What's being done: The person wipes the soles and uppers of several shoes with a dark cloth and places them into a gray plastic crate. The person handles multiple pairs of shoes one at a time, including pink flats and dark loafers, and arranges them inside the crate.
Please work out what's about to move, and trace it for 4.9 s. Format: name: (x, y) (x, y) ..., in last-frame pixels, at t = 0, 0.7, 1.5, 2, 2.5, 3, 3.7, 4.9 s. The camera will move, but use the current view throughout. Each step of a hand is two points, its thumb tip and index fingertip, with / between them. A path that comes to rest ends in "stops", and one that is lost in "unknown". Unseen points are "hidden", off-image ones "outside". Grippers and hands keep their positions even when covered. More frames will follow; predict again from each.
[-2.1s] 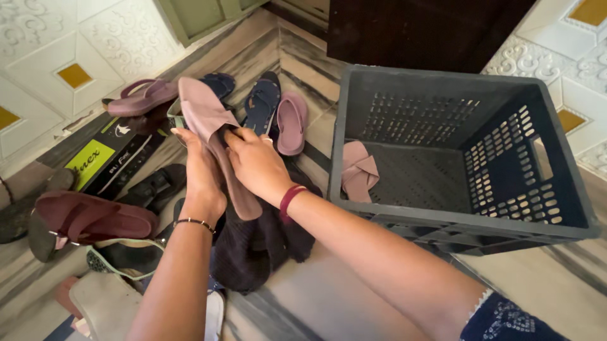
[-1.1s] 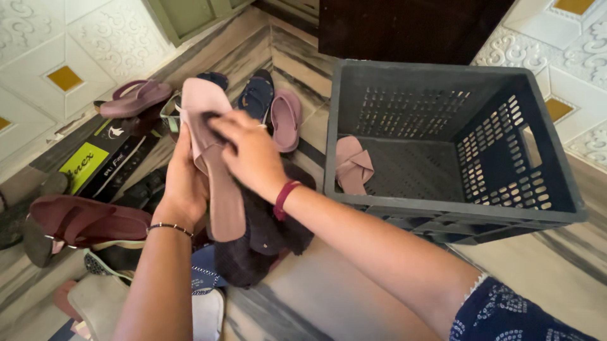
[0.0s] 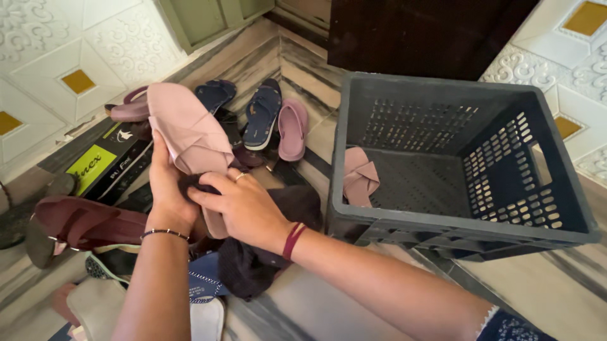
pink cross-strap flat sandal: (197, 152) (208, 140) (191, 143) (186, 131) (216, 152) (227, 155) (230, 194) (205, 164)
dark wiping cloth: (261, 251) (266, 242) (261, 251) (261, 247) (266, 240) (264, 241) (278, 246) (260, 249)
left hand: (154, 131)/(190, 119) (179, 130)/(209, 116) (159, 125)/(186, 113) (192, 121)/(189, 127) (192, 138)/(192, 133) (207, 137)/(216, 138) (201, 136)/(229, 149) (175, 145)/(196, 145)
right hand: (221, 200)/(192, 186) (220, 160)/(211, 148) (229, 184)/(223, 172) (220, 183)/(211, 148) (245, 166)/(247, 150) (251, 155)/(230, 128) (244, 167)/(224, 137) (231, 209)/(219, 181)

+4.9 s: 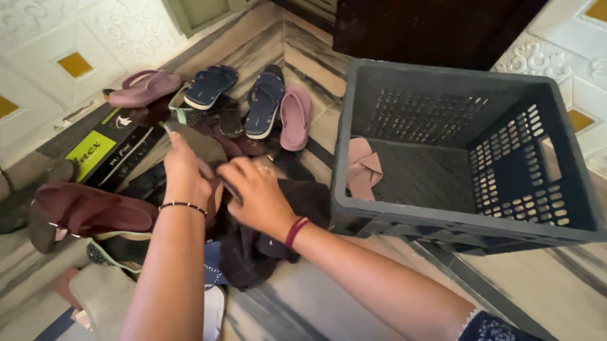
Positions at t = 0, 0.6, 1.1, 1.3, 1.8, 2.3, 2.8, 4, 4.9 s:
pink cross-strap flat sandal: (204, 152) (231, 161) (215, 149) (202, 148) (189, 139) (186, 123) (188, 134) (217, 159) (204, 152)
dark wiping cloth: (261, 242) (264, 235) (264, 240) (262, 242) (260, 240) (262, 241) (262, 229) (264, 244) (263, 246)
left hand: (172, 131)/(194, 132) (220, 132)/(233, 136) (222, 136)/(228, 138) (198, 135)/(209, 139) (185, 134)/(205, 143) (194, 126)/(213, 136) (197, 126)/(207, 133) (202, 155)/(212, 153) (188, 147)/(198, 142)
right hand: (231, 200)/(219, 171) (239, 176)/(244, 156) (240, 172)/(239, 159) (230, 186)/(229, 176) (225, 186)/(216, 174) (236, 167)/(242, 157) (270, 148)/(269, 156) (240, 164)/(244, 154) (241, 190)/(230, 182)

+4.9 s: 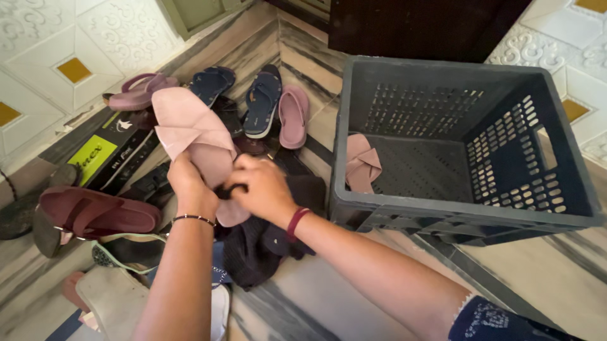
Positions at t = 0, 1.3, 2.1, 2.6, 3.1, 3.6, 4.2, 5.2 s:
pink cross-strap flat sandal: (202, 152) (238, 172) (223, 178) (220, 173) (200, 156) (205, 161) (215, 148) (204, 155)
dark wiping cloth: (263, 242) (270, 225) (263, 228) (267, 218) (264, 242) (260, 246) (262, 239) (257, 246)
left hand: (186, 147)/(196, 142) (224, 155)/(214, 166) (216, 165)/(208, 169) (217, 167)/(203, 173) (179, 140)/(183, 149) (189, 151)/(198, 156) (203, 145)/(212, 140) (182, 152)/(196, 147)
right hand: (240, 187)/(228, 180) (246, 144)/(238, 123) (241, 138)/(222, 126) (245, 129)/(227, 118) (236, 174)/(229, 161) (222, 186)/(210, 169) (235, 163)/(227, 142) (236, 207)/(211, 199)

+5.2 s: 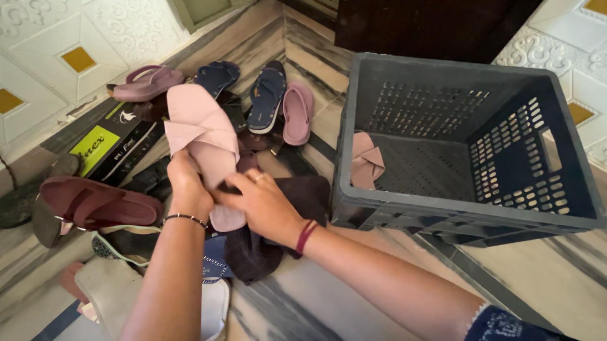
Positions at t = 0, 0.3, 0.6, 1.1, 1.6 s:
pink cross-strap flat sandal: (208, 152) (209, 150) (203, 147) (199, 141) (208, 151)
left hand: (186, 148)/(199, 143) (177, 140)/(195, 132) (177, 138)/(198, 127) (169, 134)/(189, 123) (181, 143)/(195, 134)
right hand: (240, 205)/(215, 196) (244, 184)/(218, 178) (242, 202)/(219, 204) (239, 181)/(219, 174) (244, 186)/(225, 182)

